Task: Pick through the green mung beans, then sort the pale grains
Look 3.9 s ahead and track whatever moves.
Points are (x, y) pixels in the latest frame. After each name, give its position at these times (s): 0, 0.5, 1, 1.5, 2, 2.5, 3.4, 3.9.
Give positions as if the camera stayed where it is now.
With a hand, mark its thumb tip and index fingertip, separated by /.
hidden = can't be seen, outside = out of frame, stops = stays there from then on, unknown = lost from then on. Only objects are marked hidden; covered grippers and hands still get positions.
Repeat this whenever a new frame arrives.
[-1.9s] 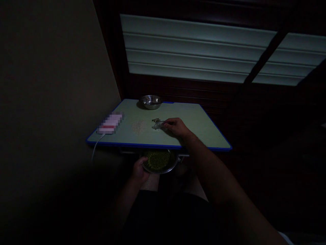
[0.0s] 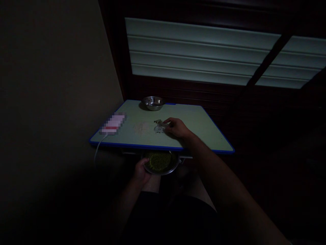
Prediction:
clear plastic scraper: (160, 128) (158, 132) (156, 139) (156, 140) (157, 141) (169, 120) (169, 125) (168, 127)
right hand: (165, 131)/(163, 125) (162, 133)/(159, 128) (162, 141)/(158, 134) (162, 143)/(159, 136) (163, 144)/(160, 136) (172, 120)/(173, 121) (172, 124)/(173, 125) (173, 125)/(173, 127)

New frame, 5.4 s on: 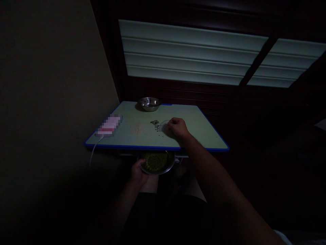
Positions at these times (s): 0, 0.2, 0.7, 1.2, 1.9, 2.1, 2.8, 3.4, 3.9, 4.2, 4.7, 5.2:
clear plastic scraper: (165, 126) (162, 127) (163, 127) (164, 126) (163, 126) (163, 126) (160, 128) (158, 130) (155, 137) (154, 139) (155, 141) (155, 135)
right hand: (169, 125)/(168, 126) (166, 127)/(166, 127) (167, 126)/(167, 127) (168, 126)/(167, 127) (167, 126)/(167, 127) (167, 126)/(166, 127) (165, 126)/(165, 128) (163, 130)/(165, 133) (163, 138)/(165, 139) (162, 141)/(165, 142) (163, 142)/(166, 143) (164, 136)/(166, 138)

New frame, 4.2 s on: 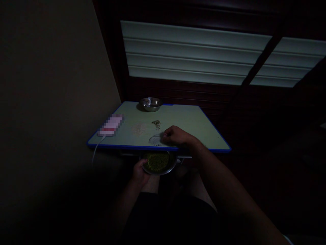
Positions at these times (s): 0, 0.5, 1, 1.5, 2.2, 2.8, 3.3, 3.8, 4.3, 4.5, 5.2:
clear plastic scraper: (156, 140) (157, 141) (156, 135) (171, 125) (166, 129) (163, 130) (160, 131) (154, 128) (151, 127) (152, 126) (166, 123)
right hand: (163, 141)/(166, 143) (164, 142)/(167, 143) (165, 136)/(168, 138) (176, 127)/(175, 124) (171, 131)/(170, 128) (169, 133)/(168, 130) (163, 134)/(164, 132) (154, 132)/(157, 129) (152, 131)/(154, 127) (153, 129)/(155, 125) (168, 119)/(172, 117)

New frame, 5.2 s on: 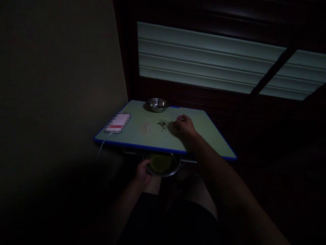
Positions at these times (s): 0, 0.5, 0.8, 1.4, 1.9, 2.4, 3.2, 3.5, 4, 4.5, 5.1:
right hand: (174, 121)/(178, 119) (175, 125)/(177, 122) (174, 125)/(175, 124) (173, 126)/(173, 126) (173, 126)/(174, 126) (175, 127)/(175, 127) (174, 126)/(174, 126) (175, 126)/(175, 126) (177, 126)/(176, 127) (174, 128)/(174, 128) (172, 126)/(172, 128)

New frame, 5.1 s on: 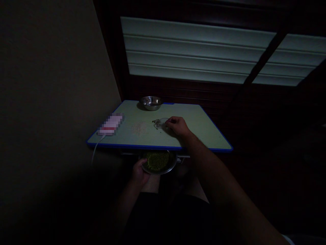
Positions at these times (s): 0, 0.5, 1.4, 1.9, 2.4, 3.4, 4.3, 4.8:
clear plastic scraper: (161, 123) (161, 123) (161, 125) (161, 125) (159, 126) (157, 131) (157, 135) (156, 137)
right hand: (166, 123)/(166, 125) (166, 124)/(166, 125) (165, 125)/(166, 126) (166, 125)/(166, 127) (165, 127)/(165, 128) (163, 132)/(164, 132) (163, 140)/(161, 133) (162, 141)/(160, 134)

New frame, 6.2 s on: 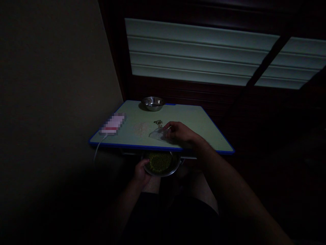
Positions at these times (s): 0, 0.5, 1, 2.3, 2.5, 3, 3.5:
clear plastic scraper: (156, 133) (170, 124) (166, 125) (160, 127) (156, 126) (154, 125) (168, 119)
right hand: (165, 138)/(163, 131) (175, 124)/(174, 125) (171, 125)/(171, 126) (162, 129)/(163, 130) (157, 131)/(158, 131) (155, 127)/(156, 128) (171, 121)/(174, 118)

